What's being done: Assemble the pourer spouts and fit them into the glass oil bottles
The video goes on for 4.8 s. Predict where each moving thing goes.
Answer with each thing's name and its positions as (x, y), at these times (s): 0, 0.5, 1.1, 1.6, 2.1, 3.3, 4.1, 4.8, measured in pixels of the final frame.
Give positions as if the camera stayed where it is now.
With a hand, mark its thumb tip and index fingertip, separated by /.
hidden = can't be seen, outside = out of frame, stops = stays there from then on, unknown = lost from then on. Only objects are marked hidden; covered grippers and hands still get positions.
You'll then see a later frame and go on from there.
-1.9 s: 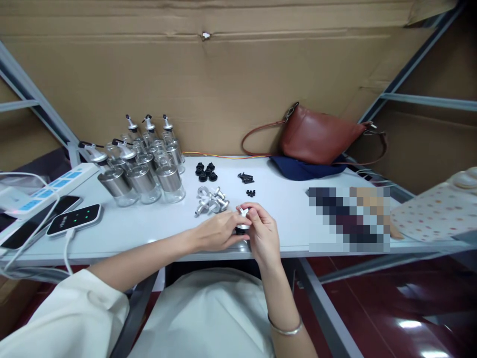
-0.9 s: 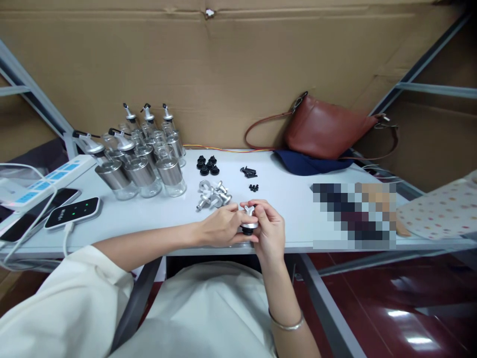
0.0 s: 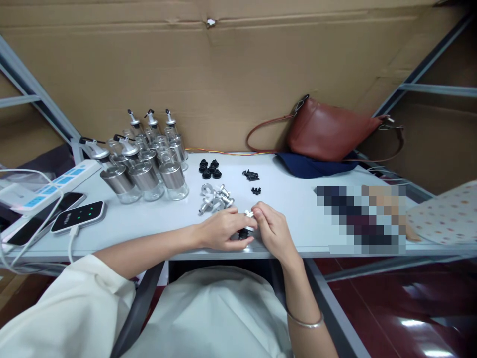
silver pourer spout body: (248, 217) (254, 222) (255, 224) (242, 212) (244, 215) (248, 218) stops
black ribbed pourer stopper: (243, 234) (249, 240) (249, 241) (239, 226) (239, 229) (241, 231) stops
small black spout cap: hidden hidden hidden (288, 202) (263, 202) (265, 191) (260, 194) (264, 191)
left hand: (252, 239)/(256, 231) (261, 252)/(259, 235) (262, 258)/(262, 234) (250, 237)/(249, 217) (250, 238)/(252, 222) (251, 243)/(253, 227) stops
right hand: (255, 208)/(256, 223) (260, 209)/(271, 230) (263, 210)/(269, 231) (296, 200)/(288, 209) (266, 202)/(263, 203) (269, 195)/(263, 192) (263, 199)/(257, 198) (270, 197)/(263, 193)

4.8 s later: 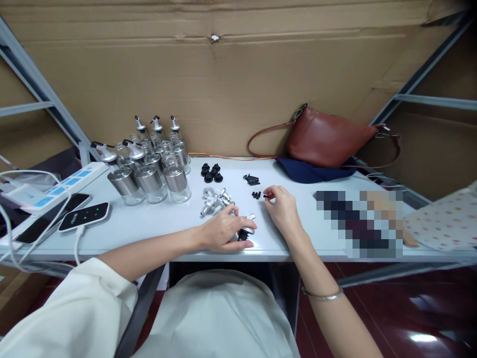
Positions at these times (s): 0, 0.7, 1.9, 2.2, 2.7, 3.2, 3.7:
black ribbed pourer stopper: (243, 235) (244, 230) (238, 223) (238, 224) (243, 215) (244, 217) (239, 224)
left hand: (251, 246)/(255, 231) (251, 238)/(253, 226) (246, 239)/(246, 216) (244, 235)/(247, 214) (246, 221)/(242, 215) (242, 217)/(239, 222) (237, 209)/(225, 228)
right hand: (270, 201)/(263, 197) (267, 197)/(257, 195) (245, 211)/(246, 220) (244, 209)/(248, 226) (253, 204)/(254, 224) (256, 211)/(258, 229) (247, 229)/(244, 224)

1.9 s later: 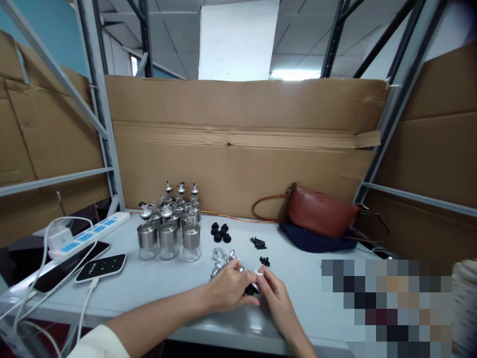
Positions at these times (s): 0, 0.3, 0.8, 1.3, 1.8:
silver pourer spout body: (256, 281) (254, 286) (260, 282) (261, 286) (259, 292)
left hand: (259, 310)/(258, 283) (257, 304)/(258, 281) (258, 288)/(253, 281) (254, 283)/(250, 289) (249, 272)/(238, 293)
right hand: (257, 275)/(258, 288) (255, 273)/(259, 295) (263, 269)/(265, 294) (267, 276)/(269, 300) (259, 296)/(256, 291)

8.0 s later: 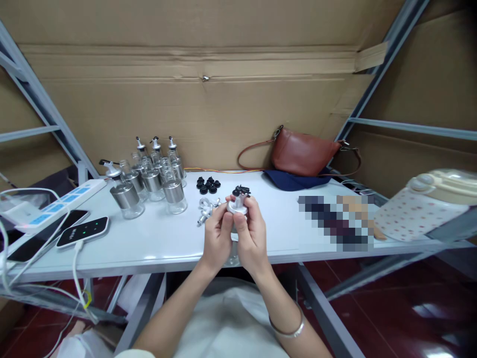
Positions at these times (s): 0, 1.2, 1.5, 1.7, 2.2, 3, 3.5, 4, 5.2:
glass oil bottle with steel sleeve: (233, 249) (159, 207) (147, 197) (152, 193) (152, 192) (148, 195) stops
silver pourer spout body: (238, 205) (247, 213) (244, 215) (244, 216) (244, 217) (245, 218) (247, 220) (251, 226) (246, 236)
black ribbed pourer stopper: hidden (245, 221) (243, 223) (242, 224) (242, 225) (251, 226) hidden hidden (251, 236)
black spout lever: (239, 194) hidden hidden hidden hidden hidden (237, 217) (239, 227) (231, 231)
left hand: (229, 212)/(240, 205) (135, 178)/(148, 175) (131, 172)/(136, 169) (147, 171)/(137, 164) (179, 186)/(162, 165) (242, 217)/(244, 209) (243, 219)/(239, 216) (248, 228)/(240, 228) (246, 225)/(238, 248)
right hand: (236, 213)/(230, 204) (250, 212)/(241, 212) (246, 214)/(239, 214) (245, 215)/(238, 214) (245, 217)/(238, 215) (246, 210)/(244, 222) (254, 209)/(247, 226) (255, 212)/(257, 232) (255, 231)/(254, 243)

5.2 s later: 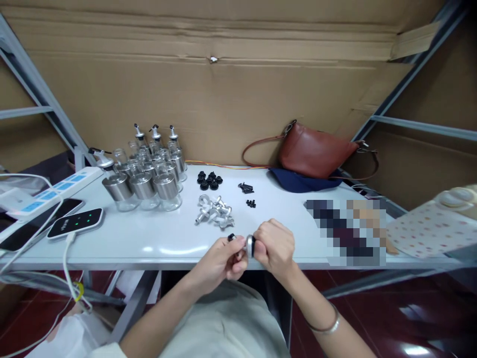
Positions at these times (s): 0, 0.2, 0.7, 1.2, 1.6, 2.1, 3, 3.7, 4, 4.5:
silver pourer spout body: (247, 246) (256, 238) (237, 233) (200, 201) (201, 200) (189, 186) (204, 212) (204, 217) (205, 219) (201, 208)
black ribbed pourer stopper: (253, 247) (251, 243) (246, 234) (253, 218) (268, 199) (223, 187) (214, 188) stops
black spout lever: (231, 238) (237, 232) (222, 227) (193, 206) (192, 197) (180, 192) (207, 208) (209, 213) (223, 198) (242, 177)
left hand: (248, 234)/(237, 257) (253, 236)/(243, 252) (235, 227)/(223, 242) (198, 192)/(193, 214) (204, 197)/(198, 198) (190, 190)/(185, 187) (211, 211)/(207, 213) (211, 215)/(212, 213) (214, 217)/(213, 215) (212, 208)/(203, 205)
right hand: (258, 242)/(255, 252) (259, 225)/(261, 247) (241, 219)/(242, 239) (257, 224)/(250, 215) (271, 203)/(269, 195) (227, 187)/(224, 184) (213, 208)/(214, 208) (204, 214)/(215, 215) (205, 215)/(218, 220) (244, 177)/(241, 185)

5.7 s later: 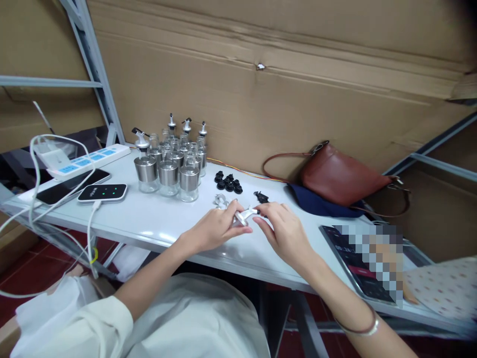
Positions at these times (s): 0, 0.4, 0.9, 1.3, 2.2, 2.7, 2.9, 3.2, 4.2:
silver pourer spout body: (244, 216) (249, 225) (233, 207) (234, 208) (235, 210) stops
small black spout cap: (258, 211) (262, 224) (278, 214) (274, 213) (269, 213) (267, 213) (267, 213) hidden hidden
left hand: (251, 229)/(242, 217) (255, 237)/(251, 230) (240, 215)/(235, 203) (241, 217)/(237, 204) (242, 219)/(238, 207) stops
right hand: (256, 217)/(254, 213) (263, 226)/(262, 231) (277, 212)/(280, 213) (277, 215)/(275, 215) (272, 219)/(265, 210) (270, 218)/(263, 211) (272, 219)/(261, 210) (269, 219)/(255, 211) (270, 205)/(264, 208)

